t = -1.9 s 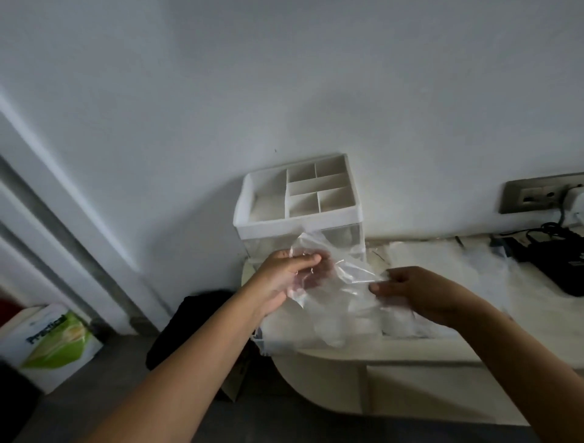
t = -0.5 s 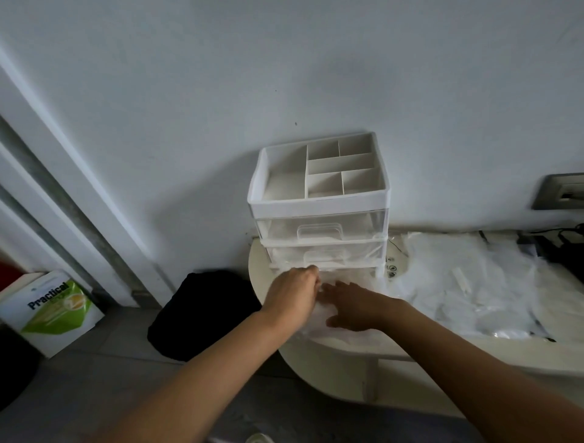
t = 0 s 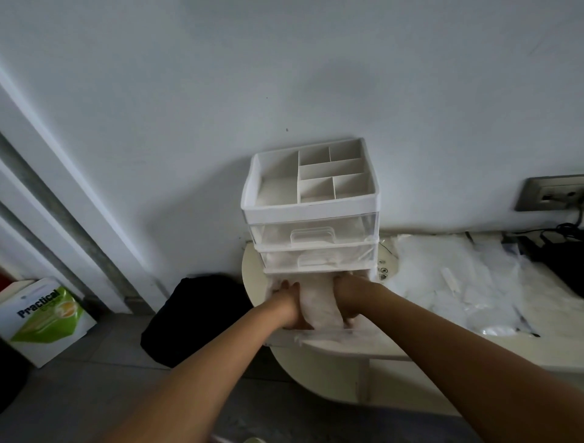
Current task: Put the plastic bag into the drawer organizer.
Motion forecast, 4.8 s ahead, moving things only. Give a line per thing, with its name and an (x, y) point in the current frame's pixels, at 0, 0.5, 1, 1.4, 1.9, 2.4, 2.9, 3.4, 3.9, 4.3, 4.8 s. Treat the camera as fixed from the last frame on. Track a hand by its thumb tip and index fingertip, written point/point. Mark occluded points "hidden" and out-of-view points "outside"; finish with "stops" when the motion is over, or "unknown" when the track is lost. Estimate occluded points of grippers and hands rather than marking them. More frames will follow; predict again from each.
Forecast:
thin clear plastic bag: (319, 303) (335, 303) (313, 304) (313, 304) (313, 304) hidden hidden hidden hidden hidden hidden
thin clear plastic bag: hidden hidden hidden (499, 283) (530, 248) (455, 260) (413, 260) (358, 258) (360, 256) (345, 266) (329, 296)
left hand: (312, 327)/(302, 281) (314, 304)/(306, 299) (476, 288)/(460, 281) (509, 308)/(455, 276) (494, 298)/(461, 271) (483, 200)/(468, 219) (440, 239)/(452, 252) (354, 262)/(355, 249) (329, 233)/(351, 263) (316, 259)/(320, 260) (301, 276)/(297, 283)
right hand: (344, 321)/(344, 287) (407, 273)/(415, 272) (527, 308)/(519, 274) (538, 290)/(533, 292) outside (505, 219)/(500, 218) (446, 222)/(438, 221) (379, 260)/(374, 264) (359, 240)/(354, 239) (376, 242)/(364, 227) (380, 257)/(394, 245)

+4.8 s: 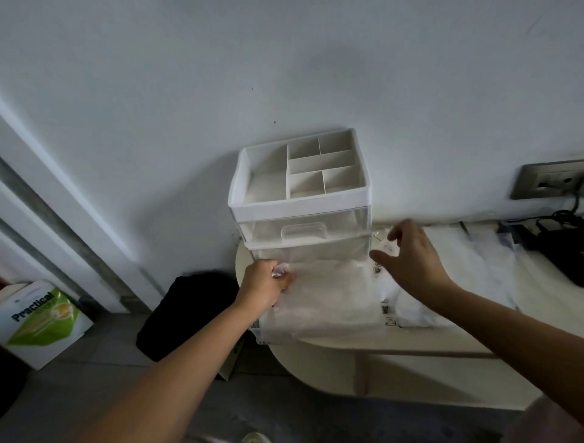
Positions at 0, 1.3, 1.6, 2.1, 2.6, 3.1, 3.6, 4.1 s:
thin clear plastic bag: (324, 290) (319, 299) (317, 300) (286, 299) stops
thin clear plastic bag: hidden hidden hidden hidden hidden (506, 274) (501, 275) (575, 228)
left hand: (294, 273)/(289, 280) (297, 315)/(292, 291) (294, 315)/(292, 292) (378, 264)/(358, 279) (498, 309)/(457, 267) (527, 315)/(456, 266) (506, 304)/(450, 266) (516, 300)/(450, 268)
right hand: (373, 251)/(387, 238) (348, 320)/(329, 281) (340, 301)/(325, 276) (497, 268)/(493, 254) (517, 312)/(503, 274) (518, 285)/(509, 291) (510, 286)/(497, 282) outside

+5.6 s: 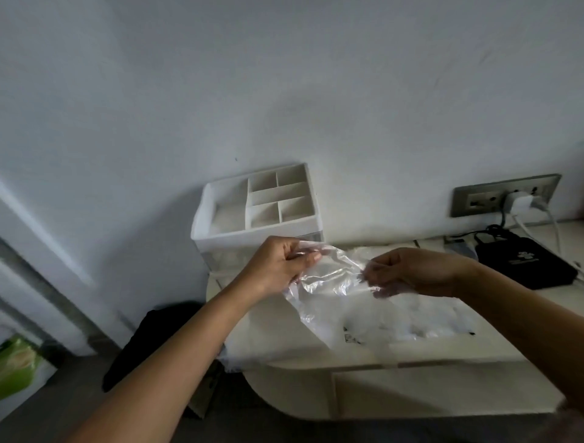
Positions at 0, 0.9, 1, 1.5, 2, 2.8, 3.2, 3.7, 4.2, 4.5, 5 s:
thin clear plastic bag: (333, 288) (290, 311) (285, 318) (278, 321) (282, 323) (293, 322) (262, 327) stops
thin clear plastic bag: hidden hidden hidden hidden hidden hidden hidden (451, 280) (474, 282) (492, 240) (469, 254)
left hand: (320, 255)/(329, 250) (251, 295)/(254, 313) (255, 299)/(255, 313) (252, 290)/(239, 290) (277, 341)/(267, 305) (267, 335)/(264, 306) (358, 281)/(346, 294) (447, 313)/(411, 282) (442, 312)/(409, 284) (432, 295)/(414, 291) (454, 251)/(456, 262)
right hand: (365, 277)/(358, 283) (276, 313)/(254, 303) (280, 324)/(266, 305) (269, 342)/(267, 311) (276, 348)/(276, 306) (338, 279)/(340, 285) (471, 289)/(463, 281) (454, 308)/(444, 288) (491, 254)/(485, 256) (517, 225)/(509, 226) (480, 244)/(456, 240)

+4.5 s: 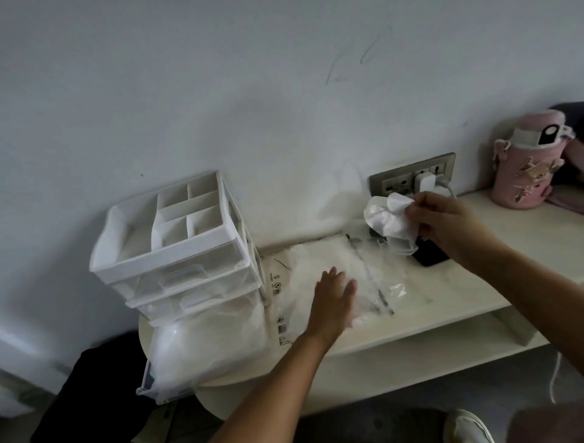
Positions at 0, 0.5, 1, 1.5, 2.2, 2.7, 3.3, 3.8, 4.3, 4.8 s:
thin clear plastic bag: (391, 224) (372, 240) (324, 277) (258, 298) (225, 327) (212, 339) (221, 339) (232, 336) (237, 331) (207, 343)
left hand: (354, 283)/(343, 280) (353, 241)/(362, 250) (302, 259)/(302, 255) (223, 297)/(222, 301) (182, 326)/(181, 331) (175, 330)/(167, 342) (210, 357)/(205, 334) (205, 366)/(202, 322) (202, 348)/(204, 321) (304, 289)/(294, 300)
right hand: (409, 207)/(401, 209) (381, 229)/(360, 229) (365, 213)/(330, 260) (269, 285)/(269, 291) (232, 284)/(249, 283) (216, 329)/(199, 315) (211, 356)/(202, 319) (258, 333)/(239, 303) (275, 293)/(272, 286) (401, 278)/(391, 265)

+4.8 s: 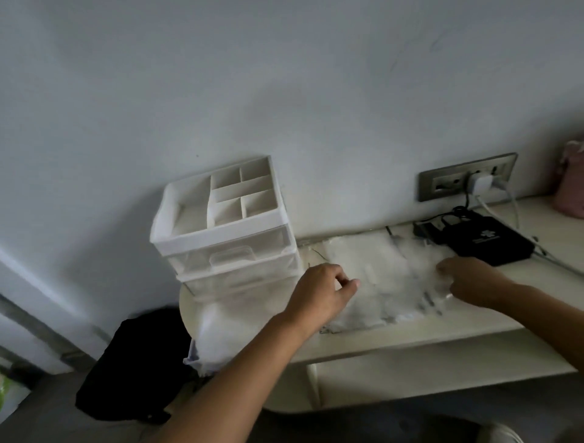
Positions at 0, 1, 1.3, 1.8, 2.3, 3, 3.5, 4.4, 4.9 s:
thin clear plastic bag: hidden (440, 264) (434, 259) (457, 212) (409, 250) (312, 283) (252, 302) (233, 315) (247, 319)
left hand: (354, 280)/(342, 291) (432, 307)/(391, 272) (425, 302)/(389, 271) (413, 265)/(401, 285) (383, 222)/(391, 233) (311, 250)/(306, 249) (244, 285)/(243, 289) (228, 285)/(221, 285) (256, 345)/(240, 296)
right hand: (450, 280)/(438, 267) (440, 274)/(434, 272) (443, 260)/(441, 266) (465, 187)/(465, 194) (420, 242)/(404, 216) (327, 269)/(314, 250) (303, 242)/(315, 237) (243, 339)/(237, 309) (280, 335)/(259, 292)

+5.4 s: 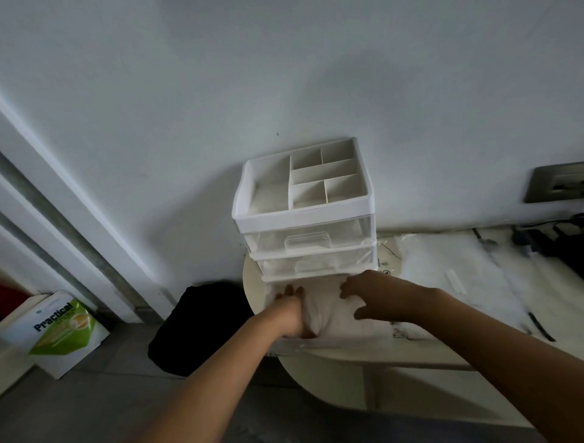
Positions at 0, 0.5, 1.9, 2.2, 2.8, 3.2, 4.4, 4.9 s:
thin clear plastic bag: (328, 311) (357, 322) (357, 322) (357, 322) hidden hidden hidden hidden
thin clear plastic bag: hidden hidden outside outside (500, 261) (375, 250) (338, 313) (327, 314)
left hand: (318, 332)/(302, 283) (339, 286)/(326, 297) (493, 317)/(461, 294) (483, 241)/(497, 272) (468, 263)/(466, 261) (377, 270)/(377, 262) (333, 311)/(322, 292) (301, 289)/(310, 293)
right hand: (350, 314)/(333, 287) (544, 277)/(527, 260) outside outside (538, 195)/(514, 228) (400, 262)/(390, 267) (343, 282)/(363, 298) (327, 295)/(346, 296)

